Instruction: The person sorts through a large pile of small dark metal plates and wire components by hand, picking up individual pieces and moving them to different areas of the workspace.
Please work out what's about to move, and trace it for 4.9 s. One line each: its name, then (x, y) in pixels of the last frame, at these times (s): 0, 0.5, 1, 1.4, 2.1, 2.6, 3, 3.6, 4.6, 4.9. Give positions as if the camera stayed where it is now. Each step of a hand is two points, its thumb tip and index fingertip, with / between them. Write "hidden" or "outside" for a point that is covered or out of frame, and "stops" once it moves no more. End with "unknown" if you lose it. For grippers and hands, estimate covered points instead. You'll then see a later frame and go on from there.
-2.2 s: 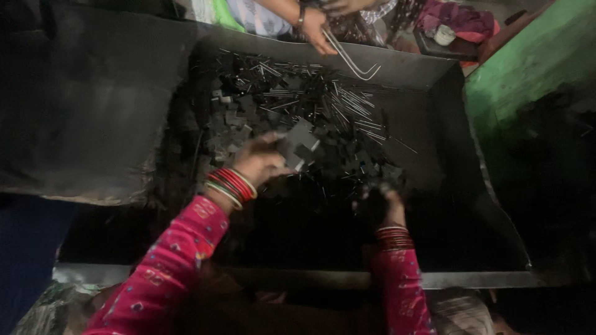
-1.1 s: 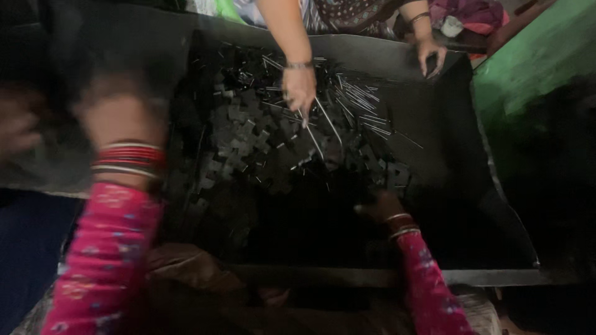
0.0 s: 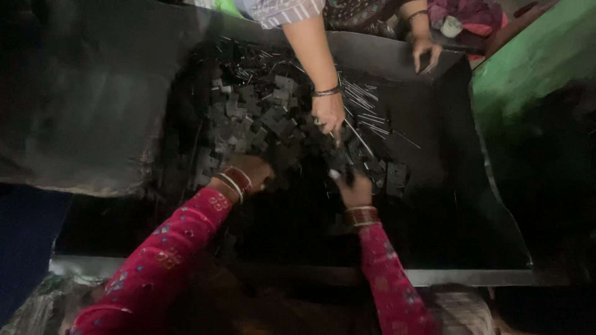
notched metal hinge plate: (343, 166) (388, 193) (313, 191) (111, 70) hidden hidden hidden hidden hidden hidden
notched metal hinge plate: hidden hidden hidden hidden (352, 190) (316, 203) (320, 197) (78, 84) (88, 118) (88, 118)
notched metal hinge plate: hidden hidden hidden hidden hidden (273, 162) (311, 193) (64, 86) (70, 111) (70, 111)
notched metal hinge plate: hidden hidden hidden hidden hidden hidden hidden hidden (413, 179) (363, 177)
left hand: (262, 186)/(262, 185) (266, 189)/(270, 175) (304, 205)/(300, 189) (125, 100)/(116, 83) (243, 203)/(243, 203) (263, 158)/(258, 132) (304, 197)/(292, 188) (106, 92)/(86, 93) (263, 194)/(263, 197) (295, 189)/(295, 174)
right hand: (333, 177)/(343, 169) (390, 184)/(380, 185) (333, 181)/(327, 186) (328, 231)/(331, 209) (341, 194)/(337, 181) (301, 216)/(305, 206) (334, 194)/(316, 201) (353, 200)/(364, 195) (422, 207)/(434, 194) (365, 181)/(368, 171)

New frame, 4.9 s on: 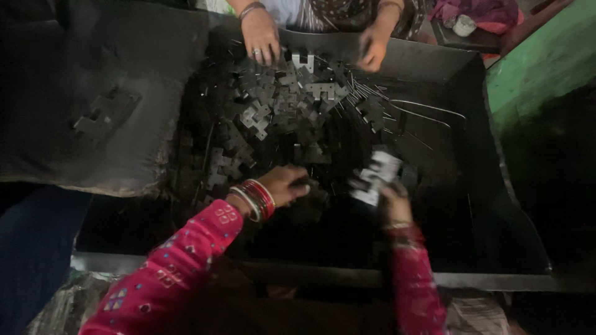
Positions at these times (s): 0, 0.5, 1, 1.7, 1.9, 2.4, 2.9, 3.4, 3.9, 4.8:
notched metal hinge plate: (375, 178) (282, 159) (291, 154) (302, 162) (273, 144) (85, 97) (91, 114) stops
thin metal pin: hidden hidden (355, 180) (357, 213) hidden hidden hidden hidden hidden hidden
notched metal hinge plate: hidden hidden hidden hidden hidden hidden (425, 206) (305, 193) (280, 137) (315, 194)
left hand: (308, 188)/(308, 174) (286, 145)/(281, 141) (292, 144)/(293, 135) (299, 172)/(298, 158) (275, 153)/(276, 136) (78, 101)/(75, 93) (260, 175)/(256, 180) (268, 178)/(264, 181) (275, 135)/(274, 128) (312, 188)/(309, 175)
right hand: (378, 181)/(380, 171) (373, 177)/(372, 161) (376, 174)/(375, 170) (354, 214)/(364, 207) (382, 252)/(375, 236) (372, 230)/(377, 214) (435, 200)/(426, 190) (299, 209)/(299, 203) (374, 179)/(371, 175) (373, 200)/(380, 199)

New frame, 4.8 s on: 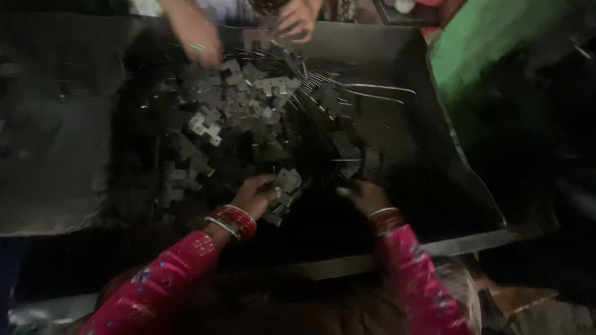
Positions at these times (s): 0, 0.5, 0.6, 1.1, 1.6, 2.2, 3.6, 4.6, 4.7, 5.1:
notched metal hinge plate: (283, 194) (225, 149) (142, 113) outside hidden hidden hidden hidden hidden hidden
notched metal hinge plate: hidden hidden hidden hidden (365, 189) (259, 147) (52, 99) (28, 144) stops
left hand: (278, 189)/(274, 176) (223, 163)/(227, 153) (151, 133)/(150, 137) (2, 99)/outside (234, 200)/(232, 196) (242, 145)/(229, 121) (69, 113)/(74, 120) (259, 198)/(265, 191) (260, 197)/(266, 188) (251, 193)/(257, 186)
right hand: (340, 191)/(348, 189) (359, 217)/(361, 208) (349, 209)/(348, 194) (340, 206)/(348, 193) (375, 184)/(365, 174) (268, 230)/(268, 220) (293, 168)/(297, 153) (315, 186)/(310, 174) (291, 208)/(296, 199) (279, 219)/(280, 212)

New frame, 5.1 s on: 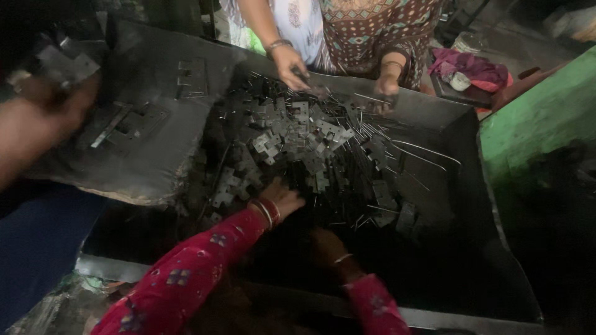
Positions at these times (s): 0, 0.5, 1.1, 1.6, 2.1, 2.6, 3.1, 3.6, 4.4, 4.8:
notched metal hinge plate: hidden (291, 189) (317, 207) (150, 96) (140, 124) hidden hidden hidden hidden hidden
notched metal hinge plate: hidden hidden hidden hidden hidden hidden hidden hidden (310, 165) (318, 183)
left hand: (287, 212)/(293, 206) (299, 169)/(292, 168) (310, 198)/(313, 188) (175, 105)/(167, 90) (260, 143)/(260, 144) (272, 168)/(271, 163) (281, 200)/(279, 199) (249, 200)/(247, 198) (300, 171)/(304, 156) (313, 184)/(308, 171)
right hand: (307, 243)/(309, 237) (365, 226)/(347, 223) (315, 261)/(312, 248) (290, 238)/(292, 210) (401, 244)/(385, 216) (441, 253)/(413, 229) (341, 275)/(348, 264) (291, 263)/(298, 256) (400, 216)/(407, 209) (323, 227)/(321, 219)

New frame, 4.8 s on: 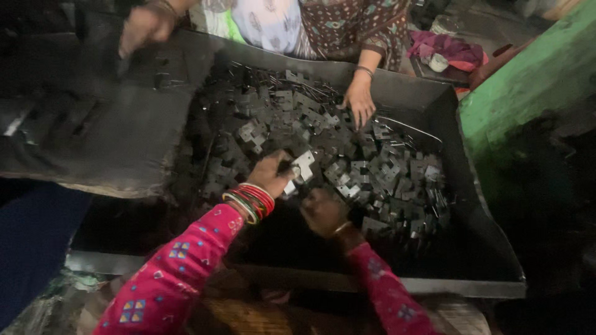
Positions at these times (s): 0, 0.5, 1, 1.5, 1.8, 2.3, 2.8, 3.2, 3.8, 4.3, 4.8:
notched metal hinge plate: (300, 171) (295, 165) (318, 206) (315, 180) (260, 135) (107, 107) (117, 120) (117, 120) (117, 120) hidden hidden
notched metal hinge plate: hidden hidden hidden hidden hidden (384, 211) (398, 219) (330, 211) (295, 155) (334, 223) (185, 101)
left hand: (295, 172)/(288, 159) (289, 166)/(284, 156) (310, 227)/(310, 212) (303, 189)/(303, 173) (254, 148)/(255, 151) (146, 102)/(133, 97) (250, 213)/(249, 207) (277, 166)/(277, 157) (293, 151)/(289, 138) (335, 234)/(323, 218) (201, 111)/(201, 110)
right hand: (308, 214)/(305, 207) (341, 192)/(344, 186) (333, 207)/(325, 202) (357, 229)/(369, 220) (377, 214)/(387, 211) (377, 212)/(381, 204) (405, 219)/(398, 204) (319, 225)/(320, 215) (357, 201)/(356, 197) (351, 212)/(334, 208) (333, 209)/(337, 188)

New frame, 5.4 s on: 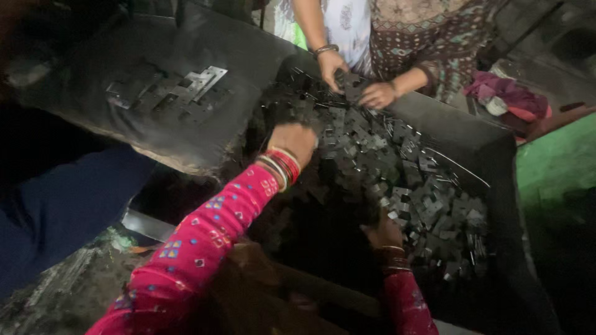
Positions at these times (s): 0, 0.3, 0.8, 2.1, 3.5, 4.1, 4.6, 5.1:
notched metal hinge plate: hidden (408, 234) (341, 218) (286, 117) (195, 97) (195, 97) hidden hidden
notched metal hinge plate: hidden hidden hidden hidden (330, 167) (339, 166) (345, 168) (358, 225)
left hand: (304, 141)/(303, 144) (287, 178)/(291, 172) (296, 181)/(297, 172) (296, 141)/(295, 142) (327, 165)/(328, 158) (344, 158)/(342, 151) (346, 164)/(343, 162) (357, 240)/(352, 219)
right hand: (364, 229)/(385, 207) (422, 229)/(411, 221) (327, 227)/(329, 220) (348, 200)/(364, 198) (309, 225)/(312, 223) (348, 216)/(353, 210) (344, 214)/(346, 211) (364, 221)/(361, 214)

